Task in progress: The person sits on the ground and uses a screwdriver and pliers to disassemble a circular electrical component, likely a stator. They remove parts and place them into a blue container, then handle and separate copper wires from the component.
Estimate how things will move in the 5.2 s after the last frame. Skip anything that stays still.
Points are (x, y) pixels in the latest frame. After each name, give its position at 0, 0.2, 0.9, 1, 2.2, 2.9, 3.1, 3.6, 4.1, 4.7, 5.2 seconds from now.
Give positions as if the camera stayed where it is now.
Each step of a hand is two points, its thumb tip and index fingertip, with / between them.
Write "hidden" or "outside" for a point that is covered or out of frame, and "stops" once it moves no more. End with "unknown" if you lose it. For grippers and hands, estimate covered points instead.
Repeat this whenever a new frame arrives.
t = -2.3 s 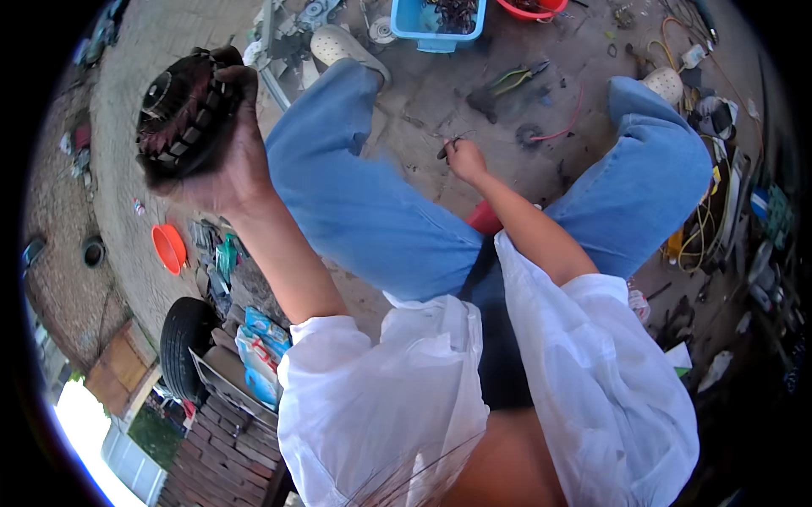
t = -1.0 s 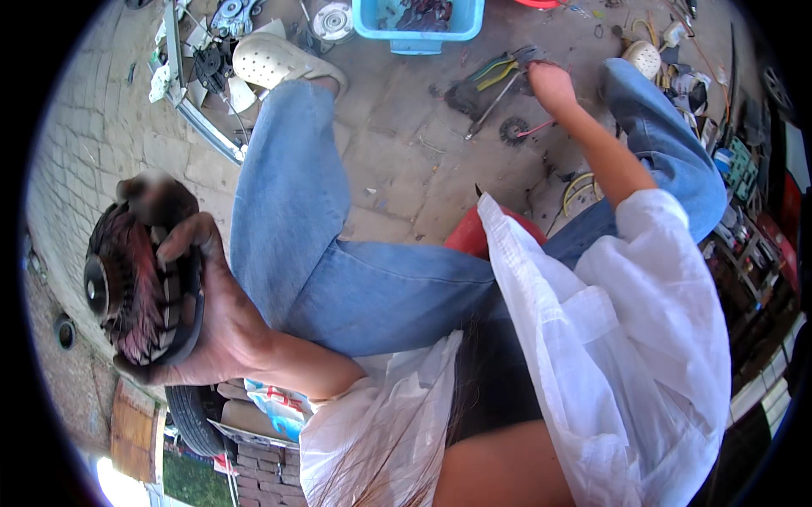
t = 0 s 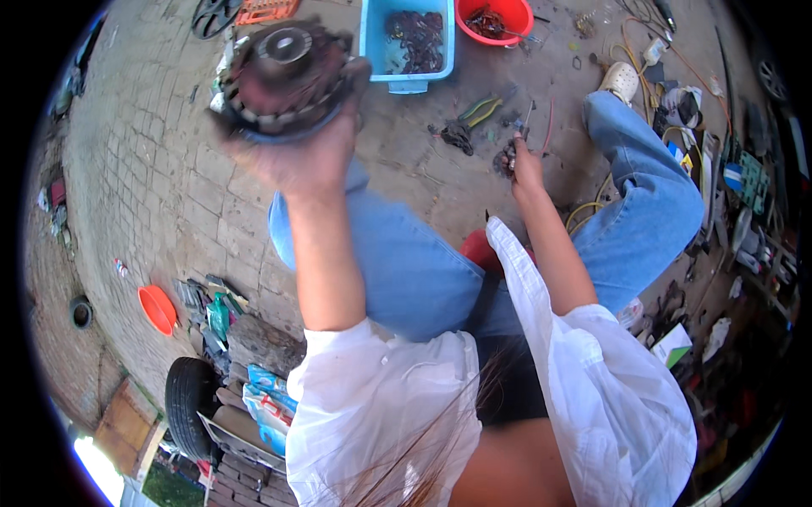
round motor armature with copper windings: (287, 79) (307, 70) (326, 61) (327, 58) (359, 41) (380, 23) (373, 25) (366, 28) (345, 39) (327, 52) (330, 51)
flathead screwdriver: (524, 137) (531, 125) (443, 174) (447, 171) (467, 127) (471, 113) (470, 114) (462, 120) (464, 123) (439, 146) (449, 152)
tangle of thin copper wire: (505, 161) (509, 167) (471, 236) (473, 235) hidden hidden hidden hidden hidden (512, 193) (520, 189)
left hand: (198, 129)/(266, 35) (226, 105)/(294, 25) (314, 102)/(332, 18) (319, 109)/(335, 20) (372, 52)/(346, 3) (424, 48)/outside (412, 49)/outside (379, 58)/outside (336, 71)/outside (315, 99)/(322, 14) (333, 104)/(310, 16)
right hand: (517, 133)/(507, 144) (521, 140)/(512, 152) (489, 211)/(460, 233) (493, 206)/(463, 231) (512, 149)/(475, 176) (508, 125)/(476, 170) (510, 131)/(476, 174) (505, 152)/(474, 184) (502, 161)/(474, 195) (463, 200)/(479, 210) (471, 205)/(493, 215)

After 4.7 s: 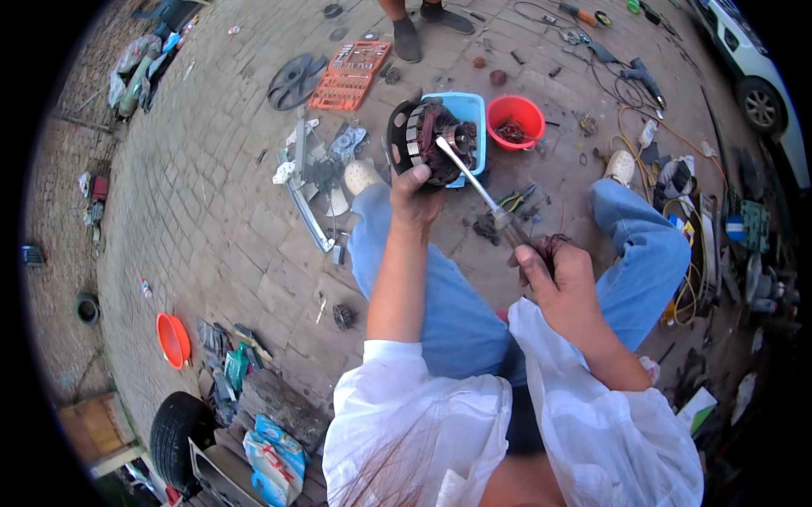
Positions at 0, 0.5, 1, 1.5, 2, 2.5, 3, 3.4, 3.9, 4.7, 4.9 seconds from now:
round motor armature with copper windings: (426, 141) (428, 141) (417, 147) (422, 143) (449, 141) (450, 134) (444, 133) (444, 133) (454, 135) (440, 131) (430, 128)
flathead screwdriver: (499, 215) (506, 219) (501, 215) (466, 217) (499, 210) (500, 215) (504, 208) (501, 213) (497, 198) (482, 209) (473, 207)
tangle of thin copper wire: (548, 247) (554, 243) (552, 233) (550, 231) (548, 228) (536, 235) (548, 228) (544, 224) (538, 220) hidden hidden
left hand: (419, 171)/(421, 113) (432, 176)/(412, 113) (418, 181)/(404, 112) (405, 168)/(412, 110) (376, 130)/(453, 110) (421, 139)/(460, 107) (418, 134)/(455, 108) (410, 137)/(453, 104) (413, 128)/(455, 106) (407, 138)/(436, 106) (402, 136)/(429, 104)
right hand: (516, 250)/(525, 266) (522, 253)/(535, 268) (525, 237)/(535, 276) (492, 239)/(478, 280) (516, 244)/(531, 243) (511, 245)/(513, 255) (521, 232)/(527, 256) (522, 227)/(520, 261) (512, 222)/(517, 246) (501, 226)/(493, 253) (489, 229)/(479, 254)

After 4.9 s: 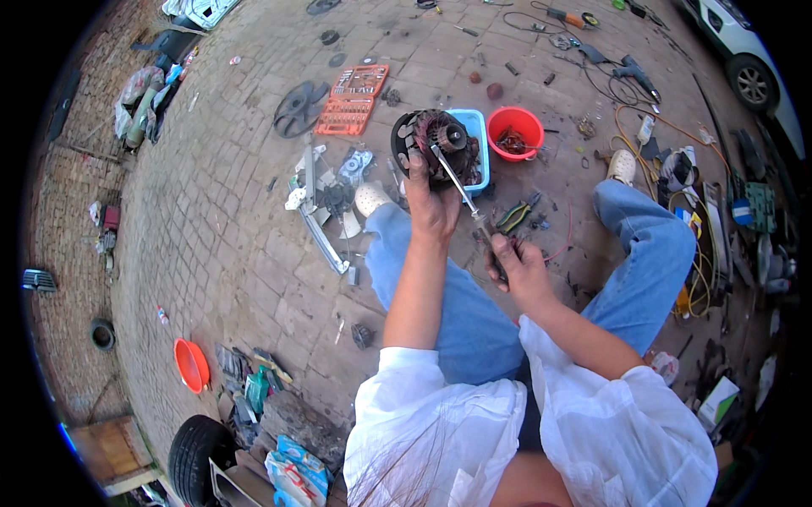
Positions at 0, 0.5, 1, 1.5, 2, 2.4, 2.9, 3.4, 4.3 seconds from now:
round motor armature with copper windings: (431, 147) (415, 147) (440, 148) (450, 146) (441, 147) (461, 149) (462, 161) (457, 157) (439, 157)
flathead screwdriver: (478, 218) (480, 219) (482, 205) (488, 202) (484, 204) (523, 196) (530, 204) (519, 215) (493, 222)
left hand: (406, 157)/(429, 124) (397, 163)/(411, 126) (406, 161)/(431, 118) (418, 155)/(444, 123) (430, 158)/(437, 123) (401, 143)/(470, 120) (427, 158)/(462, 122) (421, 157)/(452, 117) (392, 177)/(436, 119)
right hand: (495, 237)/(488, 263) (505, 231)/(498, 272) (499, 225)/(500, 260) (493, 228)/(506, 239) (501, 222)/(494, 249) (530, 213)/(550, 229) (541, 222)/(558, 220) (535, 224)/(539, 247) (512, 233)/(515, 267)

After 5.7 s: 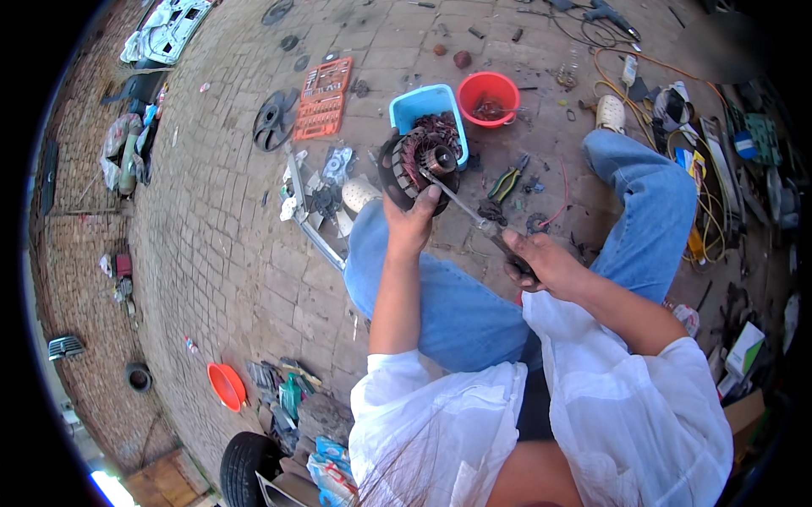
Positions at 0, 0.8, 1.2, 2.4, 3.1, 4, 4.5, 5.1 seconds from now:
round motor armature with copper windings: (419, 169) (414, 170) (417, 170) (459, 186) (507, 222) (531, 178) (560, 179) (541, 171)
flathead screwdriver: (487, 228) (492, 216) (495, 216) hidden (472, 241) stops
left hand: (436, 188)/(400, 142) (433, 186)/(412, 147) (437, 186)/(418, 148) (455, 172)/(463, 157) (510, 217)/(516, 208) (513, 207)/(504, 199) (580, 281)/(576, 250) (570, 287)/(585, 235)
right hand: (507, 231)/(518, 275) (513, 214)/(537, 266) (518, 212)/(542, 265) (539, 219)/(549, 227) (529, 208)/(529, 225) (535, 175)/(539, 184) (552, 167)/(570, 176) (536, 158)/(541, 164)

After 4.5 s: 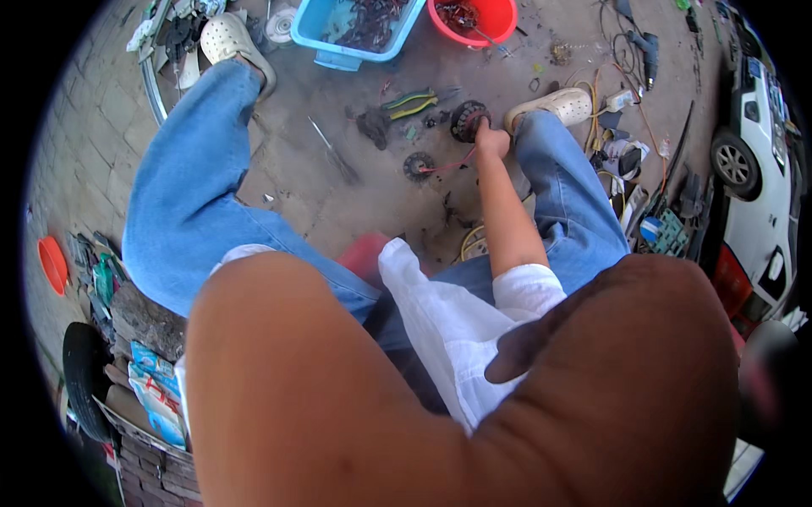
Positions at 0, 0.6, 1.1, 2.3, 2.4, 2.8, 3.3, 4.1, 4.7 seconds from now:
round motor armature with copper windings: (469, 122) (460, 107) (467, 110) stops
tangle of thin copper wire: hidden hidden hidden hidden hidden hidden hidden (650, 229) (638, 261)
left hand: (496, 399)/(508, 356) (488, 421)/(537, 368) unknown
right hand: (479, 117)/(489, 135) (478, 106)/(476, 113) (484, 143)/(476, 145) (491, 171)/(484, 170) (491, 169)/(486, 166) (482, 166)/(476, 162) (468, 157)/(461, 155) (672, 224)/(662, 208) (667, 256)/(660, 248)

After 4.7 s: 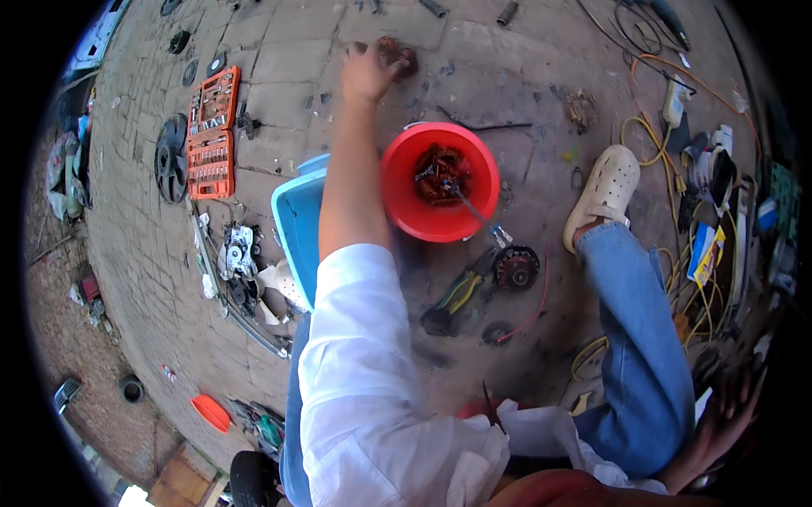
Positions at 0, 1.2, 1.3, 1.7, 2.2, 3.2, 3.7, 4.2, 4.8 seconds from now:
dark red copper coil: (405, 62) (412, 65) (413, 70) (359, 84) (328, 276) hidden hidden hidden hidden
tangle of thin copper wire: (723, 390) hidden hidden hidden (691, 419) hidden hidden hidden hidden
left hand: (405, 66)/(383, 42) (416, 78)/(404, 57) (415, 81)/(400, 59) (378, 89)/(361, 74) (344, 285)/(328, 243) unknown
right hand: (757, 378)/(756, 355) (755, 388)/(757, 364) (754, 392)/(757, 367) (754, 395)/(753, 369) (737, 396)/(721, 381) unknown

